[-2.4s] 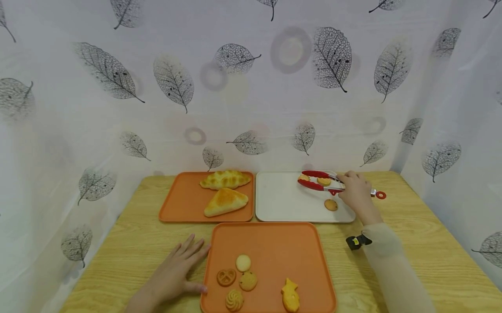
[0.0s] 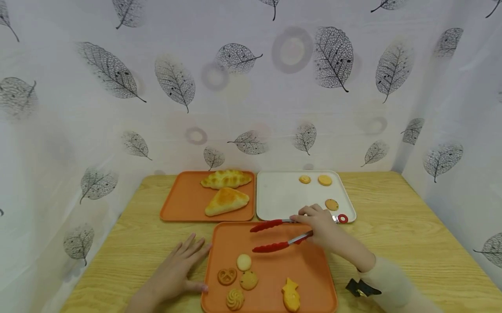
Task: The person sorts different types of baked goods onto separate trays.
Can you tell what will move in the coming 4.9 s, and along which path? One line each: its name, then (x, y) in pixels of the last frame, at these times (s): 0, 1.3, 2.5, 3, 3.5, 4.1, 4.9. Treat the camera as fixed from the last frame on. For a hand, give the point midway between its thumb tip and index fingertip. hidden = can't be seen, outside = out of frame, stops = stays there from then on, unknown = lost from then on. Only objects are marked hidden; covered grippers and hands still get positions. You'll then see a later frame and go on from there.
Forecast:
red-tipped metal tongs: (291, 231) (274, 244) (317, 211) (337, 206) (346, 204) (348, 205) (323, 224)
pale round cookie: (243, 262) (240, 263) (276, 214) (297, 203) (308, 201) stops
right hand: (298, 228) (280, 239) (323, 211) (343, 207) (352, 206) (353, 207) (331, 223)

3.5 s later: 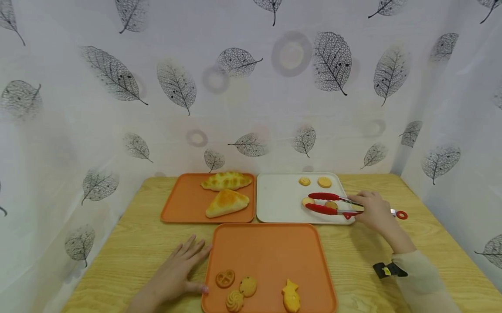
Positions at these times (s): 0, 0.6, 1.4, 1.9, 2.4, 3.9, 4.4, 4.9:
red-tipped metal tongs: (345, 206) (347, 206) (323, 225) (331, 258) (324, 266) (324, 210) (319, 187) (313, 181)
fish-shaped cookie: (291, 296) (291, 296) (291, 296) (291, 296) (291, 296) (292, 218) (288, 193) (288, 183)
right hand: (351, 208) (353, 209) (331, 224) (339, 252) (329, 260) (329, 209) (324, 186) (318, 179)

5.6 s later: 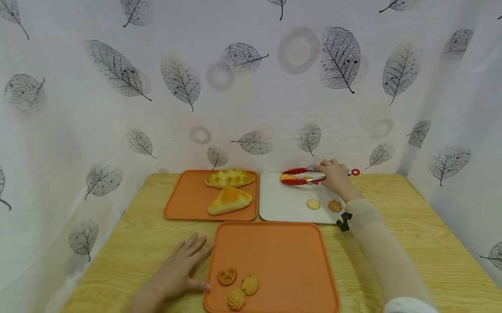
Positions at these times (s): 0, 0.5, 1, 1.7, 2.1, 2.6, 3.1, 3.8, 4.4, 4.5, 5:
red-tipped metal tongs: (315, 176) (316, 174) (314, 196) (293, 247) (287, 260) (285, 261) (286, 257) (311, 219) (324, 205) stops
chocolate chip cookie: (249, 284) (249, 284) (249, 284) (249, 284) (249, 284) (249, 285) (251, 281) (271, 227) (288, 202) (290, 203) (293, 205)
right hand: (317, 174) (319, 174) (319, 196) (301, 240) (294, 253) (292, 254) (292, 250) (316, 216) (330, 206) stops

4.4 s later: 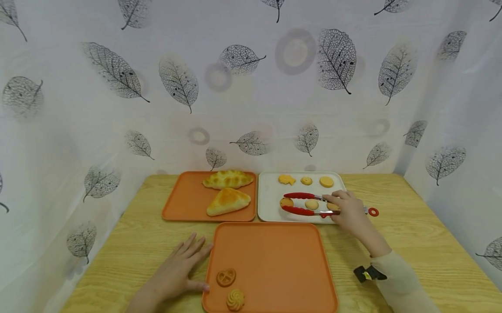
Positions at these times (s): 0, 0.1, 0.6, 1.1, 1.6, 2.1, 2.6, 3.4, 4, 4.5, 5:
red-tipped metal tongs: (322, 205) (324, 205) (325, 207) (324, 206) (303, 217) (284, 247) (277, 266) (266, 267) (273, 254) (289, 228) (303, 207)
swirl butter cookie: (235, 299) (235, 299) (235, 299) (235, 299) (235, 299) (235, 299) (235, 299) (234, 296) (239, 277) (251, 243) (265, 213)
right hand: (328, 206) (329, 206) (331, 207) (328, 207) (310, 218) (293, 242) (283, 260) (271, 261) (280, 246) (295, 223) (308, 207)

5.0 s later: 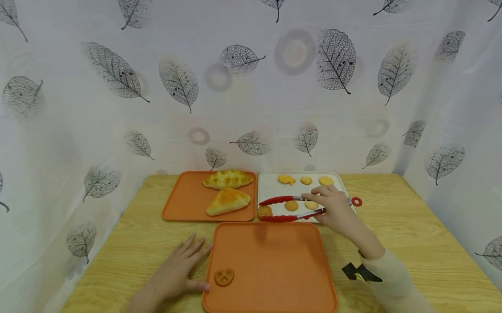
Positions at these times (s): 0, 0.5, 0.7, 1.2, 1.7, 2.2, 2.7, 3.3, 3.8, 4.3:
red-tipped metal tongs: (303, 207) (302, 192) (299, 186) (298, 179) (296, 180) (295, 178) (295, 184) (295, 211) (278, 240) (267, 255)
swirl butter cookie: (264, 212) (266, 192) (265, 186) (268, 179) stops
right hand: (308, 207) (307, 192) (306, 187) (302, 179) (298, 179) (297, 178) (300, 184) (301, 210) (284, 237) (273, 250)

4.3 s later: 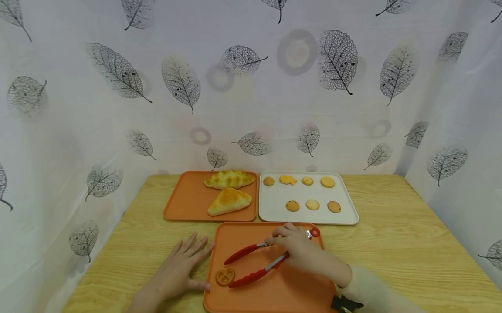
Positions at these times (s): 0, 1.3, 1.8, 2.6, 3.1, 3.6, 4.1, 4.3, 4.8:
red-tipped metal tongs: (268, 256) (276, 242) (294, 222) (305, 204) (305, 203) (304, 203) (314, 204) (324, 207) (358, 227)
pretzel-shaped cookie: (225, 276) (236, 257) (253, 226) (270, 204) stops
right hand: (275, 251) (282, 239) (300, 220) (312, 205) (310, 203) (310, 203) (320, 205) (330, 208) (364, 230)

